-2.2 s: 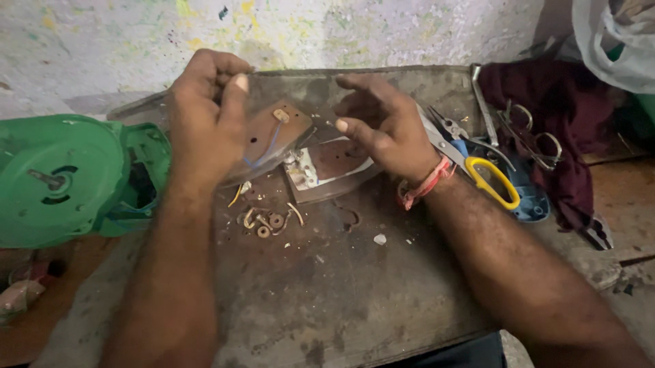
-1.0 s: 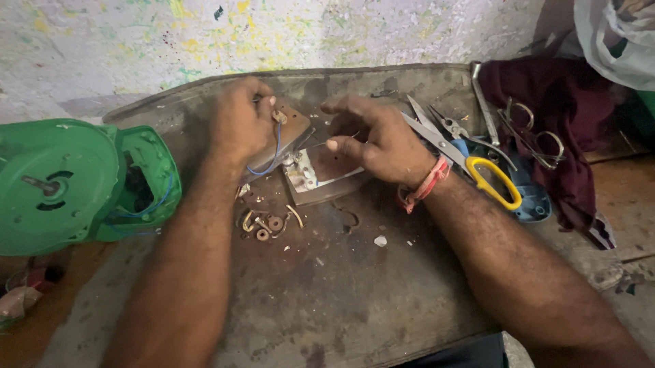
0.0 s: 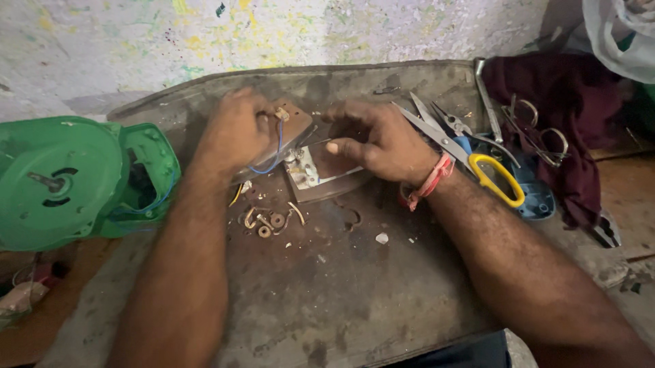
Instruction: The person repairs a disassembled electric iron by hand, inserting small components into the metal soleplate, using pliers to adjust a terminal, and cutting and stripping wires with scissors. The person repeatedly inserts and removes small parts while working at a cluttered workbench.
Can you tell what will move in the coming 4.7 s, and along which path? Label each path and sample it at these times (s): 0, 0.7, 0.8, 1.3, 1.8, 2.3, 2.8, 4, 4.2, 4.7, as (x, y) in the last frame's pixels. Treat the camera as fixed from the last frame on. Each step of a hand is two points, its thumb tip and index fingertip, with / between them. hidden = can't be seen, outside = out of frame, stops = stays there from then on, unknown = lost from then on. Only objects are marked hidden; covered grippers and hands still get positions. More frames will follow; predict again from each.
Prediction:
iron-shaped metal cover plate with blue wire: (278, 133) (275, 132) (275, 132) (253, 98) (326, 104) (333, 97) (328, 98) (208, 89) (212, 90) (237, 98)
small round ceramic washer: (264, 231) (264, 231) (264, 231) (264, 231) (264, 231) (264, 231) (264, 231) (264, 231) (276, 214) (309, 164)
left hand: (265, 116)/(271, 109) (299, 146)/(276, 103) (299, 151)/(274, 104) (276, 111)/(247, 68) (326, 111)/(313, 72) (314, 116)/(317, 72) (306, 115)/(316, 90) (184, 84)/(206, 33) (183, 75)/(191, 28) (232, 85)/(232, 50)
right hand: (332, 148)/(327, 119) (331, 149)/(327, 122) (331, 149)/(327, 123) (330, 146)/(326, 116) (336, 158)/(343, 64) (312, 169)/(376, 47) (311, 170)/(374, 45) (306, 164)/(313, 148) (284, 254)/(256, 234) (280, 248)/(262, 237)

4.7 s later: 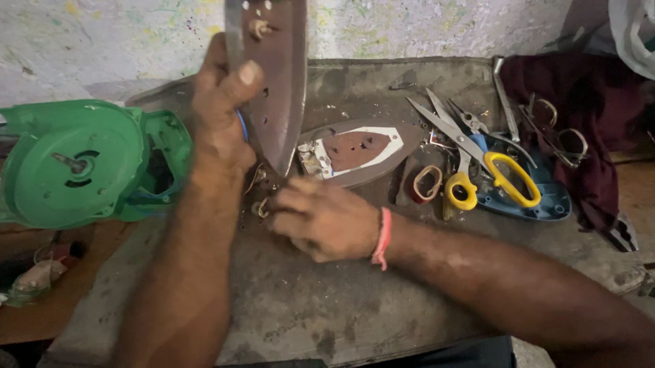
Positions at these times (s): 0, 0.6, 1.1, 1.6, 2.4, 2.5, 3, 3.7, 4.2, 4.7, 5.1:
iron-shaped metal cover plate with blue wire: (269, 82) (349, 117) (348, 120) (350, 124) (246, 82) (245, 82) (241, 80) (315, 102) (332, 112) (335, 117) (332, 117)
small round ceramic washer: (327, 157) (381, 82) (371, 82) (364, 83) (246, 26) (244, 25) (237, 24) (321, 58) (340, 68) stops
left hand: (256, 72)/(256, 37) (338, 118)/(344, 79) (353, 123)/(355, 83) (343, 116)/(352, 84) (202, 34)/(236, 22) (203, 37)/(236, 20) (204, 33)/(226, 19) (303, 82)/(314, 63) (328, 96)/(325, 68) (332, 101)/(330, 76) (329, 99)/(329, 71)
right hand: (293, 238)/(276, 226) (382, 89)/(393, 73) (379, 95)/(387, 83) (376, 92)/(384, 82) (288, 239)/(280, 218) (279, 240)/(268, 217) (252, 241)/(247, 229) (356, 78)/(354, 66) (355, 72)/(354, 64) (359, 66)/(362, 71) (354, 77)/(360, 68)

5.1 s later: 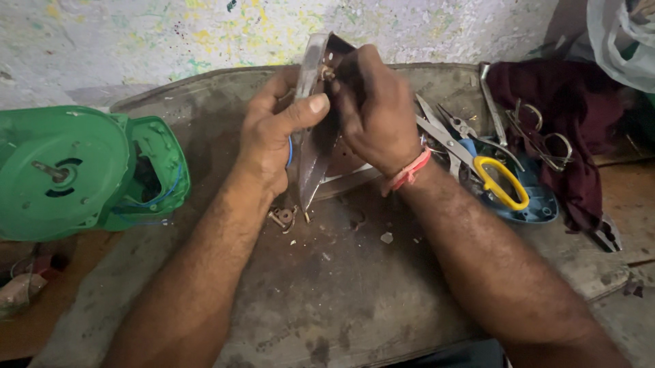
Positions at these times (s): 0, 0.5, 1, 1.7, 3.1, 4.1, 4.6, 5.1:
left hand: (316, 103)/(315, 75) (316, 104)/(316, 78) (318, 104)/(318, 78) (316, 107)/(314, 75) (320, 107)/(318, 77) (316, 107)/(317, 72) (332, 122)/(330, 80) (333, 117)/(323, 68)
right hand: (340, 80)/(346, 72) (336, 81)/(344, 71) (335, 83)/(344, 76) (338, 84)/(346, 74) (334, 82)/(347, 79) (339, 82)/(351, 78) (354, 81)/(345, 99) (340, 82)/(349, 81)

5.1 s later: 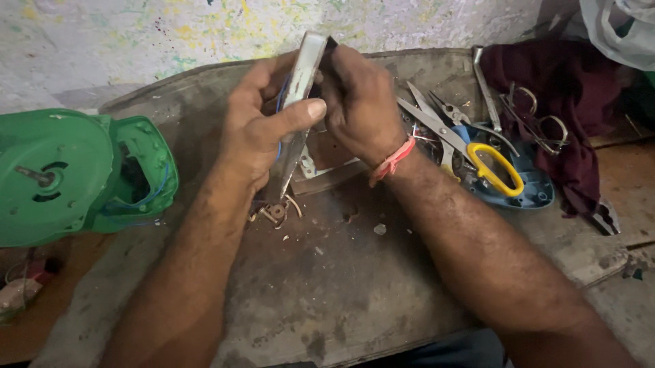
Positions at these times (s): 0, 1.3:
iron-shaped metal cover plate with blue wire: (300, 110) (292, 96)
left hand: (314, 109)/(304, 58) (269, 88)/(287, 54)
right hand: (323, 72)/(332, 71) (427, 68)/(438, 61)

